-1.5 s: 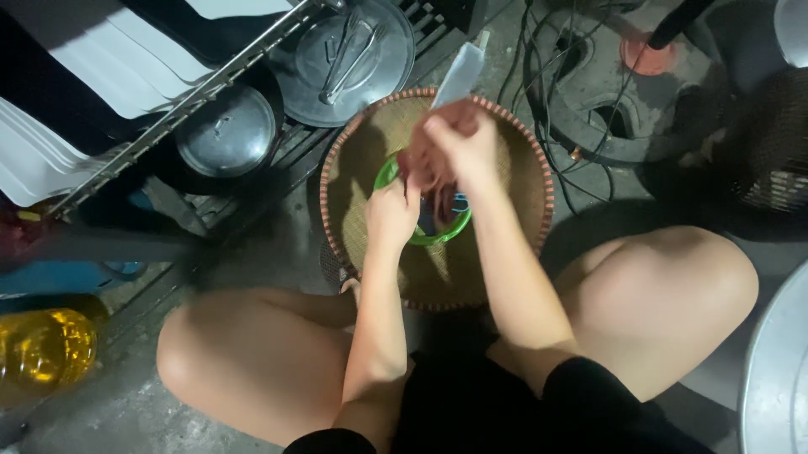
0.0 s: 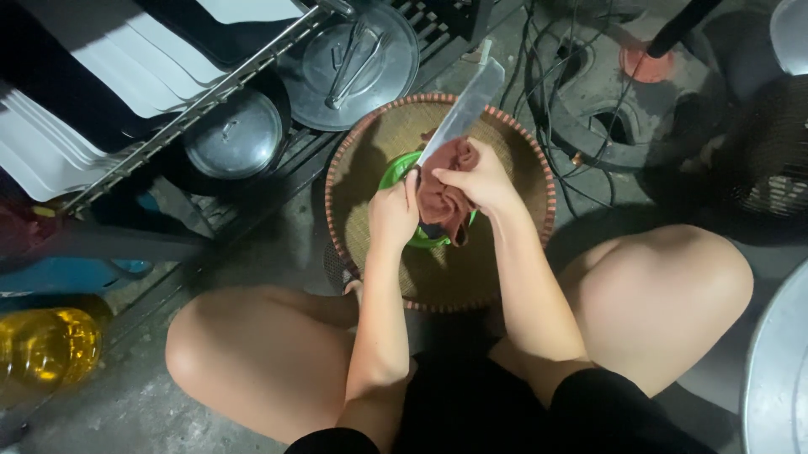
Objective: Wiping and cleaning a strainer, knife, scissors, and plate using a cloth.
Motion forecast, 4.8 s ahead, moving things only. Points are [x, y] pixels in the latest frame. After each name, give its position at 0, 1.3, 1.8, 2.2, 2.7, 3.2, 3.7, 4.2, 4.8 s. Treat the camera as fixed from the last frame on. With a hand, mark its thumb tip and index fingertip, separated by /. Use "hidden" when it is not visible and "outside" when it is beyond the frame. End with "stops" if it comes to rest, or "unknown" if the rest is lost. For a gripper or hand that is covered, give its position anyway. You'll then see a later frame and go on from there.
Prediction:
reddish-brown cloth: [444, 192] [426, 181] [440, 161] [438, 177] [431, 184] [374, 131] [299, 40] outside outside
large steel knife: [452, 124] [449, 122] [476, 95] [473, 105] [457, 94] [375, 39] outside outside hidden
left hand: [411, 173]/[410, 195] [426, 186]/[408, 183] [435, 189]/[421, 176] [426, 183]/[441, 192] [429, 189]/[434, 186] [390, 136]/[381, 121] [300, 37]/[319, 17] [301, 1]/outside outside
right hand: [435, 175]/[435, 153] [425, 164]/[427, 157] [453, 151]/[451, 142] [449, 165]/[451, 155] [434, 181]/[440, 155] [386, 132]/[400, 120] [313, 52]/[322, 27] outside outside

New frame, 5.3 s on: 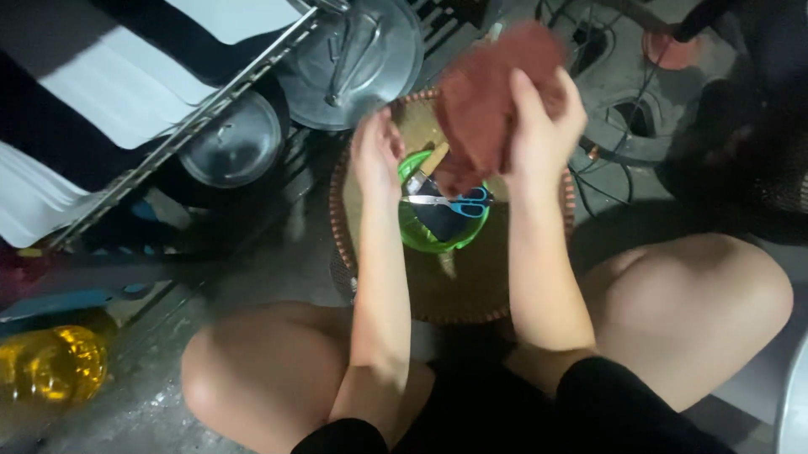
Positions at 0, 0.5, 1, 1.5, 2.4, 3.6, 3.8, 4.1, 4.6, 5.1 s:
reddish-brown cloth: [486, 101] [496, 189] [426, 180] [395, 132] [385, 146] [459, 226] [443, 219] [480, 242] [495, 276] [467, 261]
small wooden-handled knife: hidden hidden hidden hidden outside [512, 427] outside [478, 372] hidden [484, 314]
left hand: [373, 116]/[380, 116] [419, 182]/[423, 185] [405, 144]/[403, 140] [361, 111]/[343, 105] [360, 129]/[352, 132] [456, 236]/[445, 237] [439, 239]/[429, 241] [461, 260]/[455, 263] [482, 261]/[466, 239] [436, 266]/[424, 251]
right hand: [518, 79]/[538, 60] [499, 165]/[505, 164] [426, 168]/[429, 161] [381, 144]/[383, 131] [375, 141]/[372, 134] [440, 215]/[435, 195] [424, 228]/[425, 199] [447, 250]/[453, 216] [477, 250]/[485, 225] [480, 241]/[481, 221]

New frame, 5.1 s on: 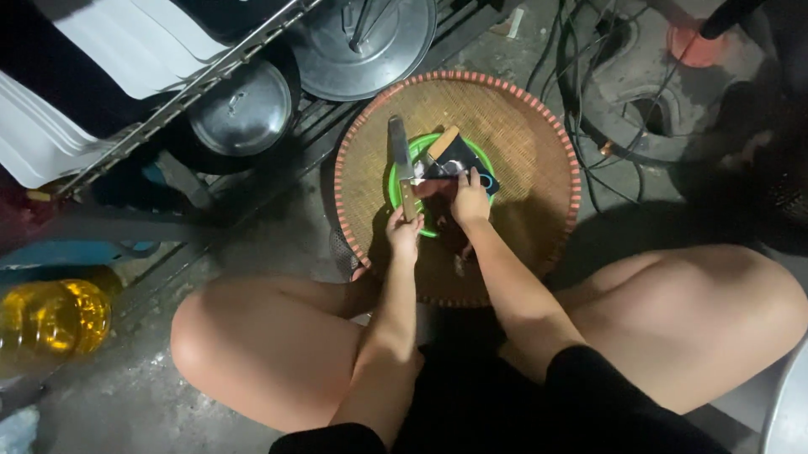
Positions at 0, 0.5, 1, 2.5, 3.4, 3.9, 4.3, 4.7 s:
reddish-brown cloth: [442, 208] [442, 235] [478, 199] [472, 174] [566, 152] [489, 209] [479, 199] [470, 191]
small wooden-handled knife: [403, 164] [416, 179] stops
blue-handled scissors: [454, 178] [422, 196] [435, 208] hidden [498, 245] [498, 236] [494, 233] [494, 230]
left hand: [417, 217]/[407, 202] [421, 189]/[421, 198] [403, 158]/[422, 159] [455, 209]/[455, 197] [419, 221]/[449, 197] [394, 215]/[449, 216] [394, 221]/[445, 215] [394, 217]/[445, 205]
right hand: [455, 190]/[457, 173] [445, 209]/[453, 211] [531, 144]/[518, 140] [509, 159]/[494, 146] [640, 135]/[591, 114] [508, 162]/[468, 165] [491, 173]/[494, 166] [487, 164]/[469, 168]

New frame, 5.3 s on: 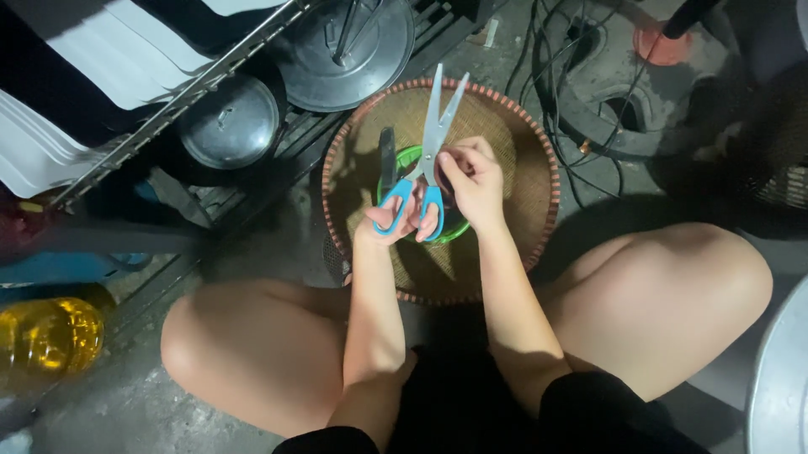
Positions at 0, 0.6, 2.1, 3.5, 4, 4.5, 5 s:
reddish-brown cloth: [452, 180] [442, 162] [471, 164] [449, 167] [469, 139] [446, 169] [477, 114]
blue-handled scissors: [425, 165] [423, 169] [447, 178] [439, 183] [447, 186] [428, 180] [441, 173]
left hand: [367, 212]/[433, 185] [366, 200]/[423, 196] [380, 206]/[436, 209] [396, 217]/[439, 219] [414, 222]/[448, 221] [360, 205]/[445, 194] [383, 215]/[450, 203]
right hand: [442, 159]/[442, 155] [463, 156]/[451, 152] [478, 151]/[473, 149] [461, 157]/[457, 154] [486, 106]/[481, 109] [447, 146]/[442, 138] [487, 80]/[479, 80]

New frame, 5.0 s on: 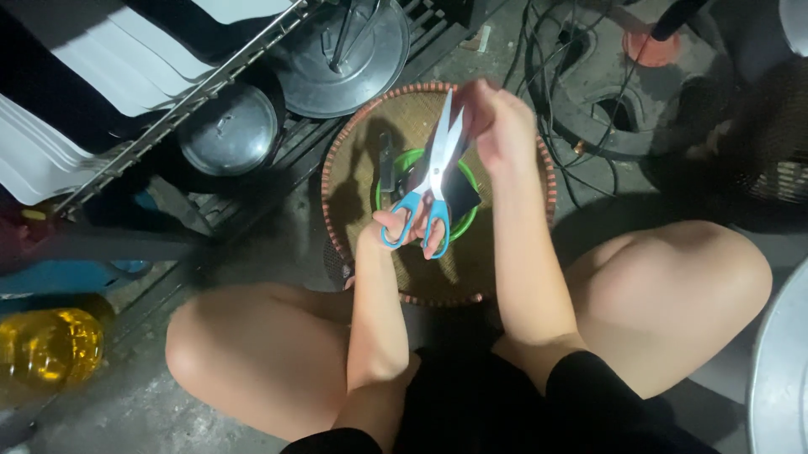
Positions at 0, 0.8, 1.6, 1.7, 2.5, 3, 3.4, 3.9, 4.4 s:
reddish-brown cloth: [467, 120] [436, 168] [437, 168] [432, 175] [421, 158] [425, 138] [435, 154] [405, 202] [419, 207]
blue-handled scissors: [433, 178] [427, 175] [425, 139] [423, 139] [393, 135] [446, 123] [441, 120] [390, 153] [372, 203]
left hand: [376, 220]/[443, 207] [423, 205]/[427, 163] [455, 181]/[413, 138] [445, 182]/[421, 139] [387, 148]/[393, 156] [426, 162]/[434, 147] [417, 163]/[420, 146] [380, 174]/[391, 186] [371, 203]/[368, 209]
right hand: [476, 86]/[468, 87] [433, 180]/[433, 172] [437, 150]/[432, 141] [431, 152]/[425, 142] [422, 151]/[418, 130] [423, 150]/[440, 111] [450, 135]/[456, 116] [395, 178]/[394, 174] [461, 192]/[478, 186]

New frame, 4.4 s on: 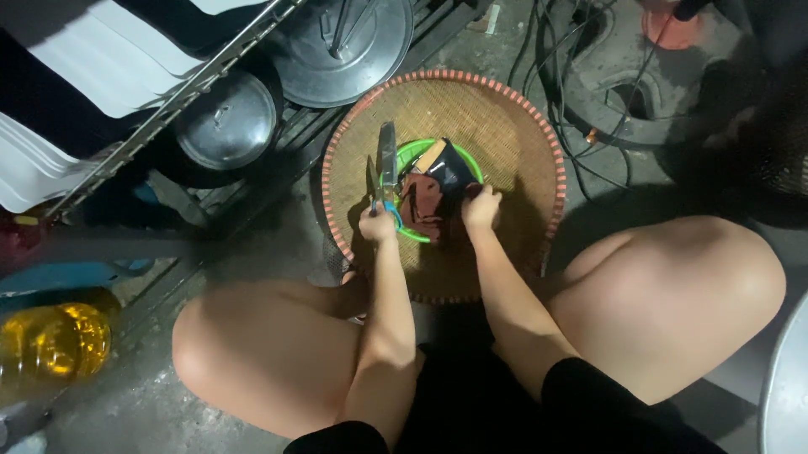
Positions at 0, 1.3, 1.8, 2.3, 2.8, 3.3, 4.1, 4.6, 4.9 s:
reddish-brown cloth: [427, 204] [479, 189] [478, 184] [385, 174] [420, 138] [419, 151] [477, 170] [477, 176] [464, 177]
black square plate: [451, 177] [429, 163] [428, 160] [411, 157] [426, 155] [404, 150] [428, 170] [441, 173] [419, 159]
left hand: [378, 200]/[376, 206] [404, 166]/[379, 151] [382, 157]/[389, 150] [381, 164]/[387, 163] [369, 152]/[385, 151] [352, 156]/[378, 157] [379, 156]/[396, 168] [406, 160]/[413, 172] [367, 155]/[389, 182]
right hand: [469, 189]/[487, 182] [471, 152]/[481, 144] [512, 121]/[512, 114] [402, 193]/[396, 167] [425, 159]/[447, 125] [423, 165]/[443, 129] [490, 132]/[496, 130] [501, 138]/[506, 141] [496, 140]/[497, 122]

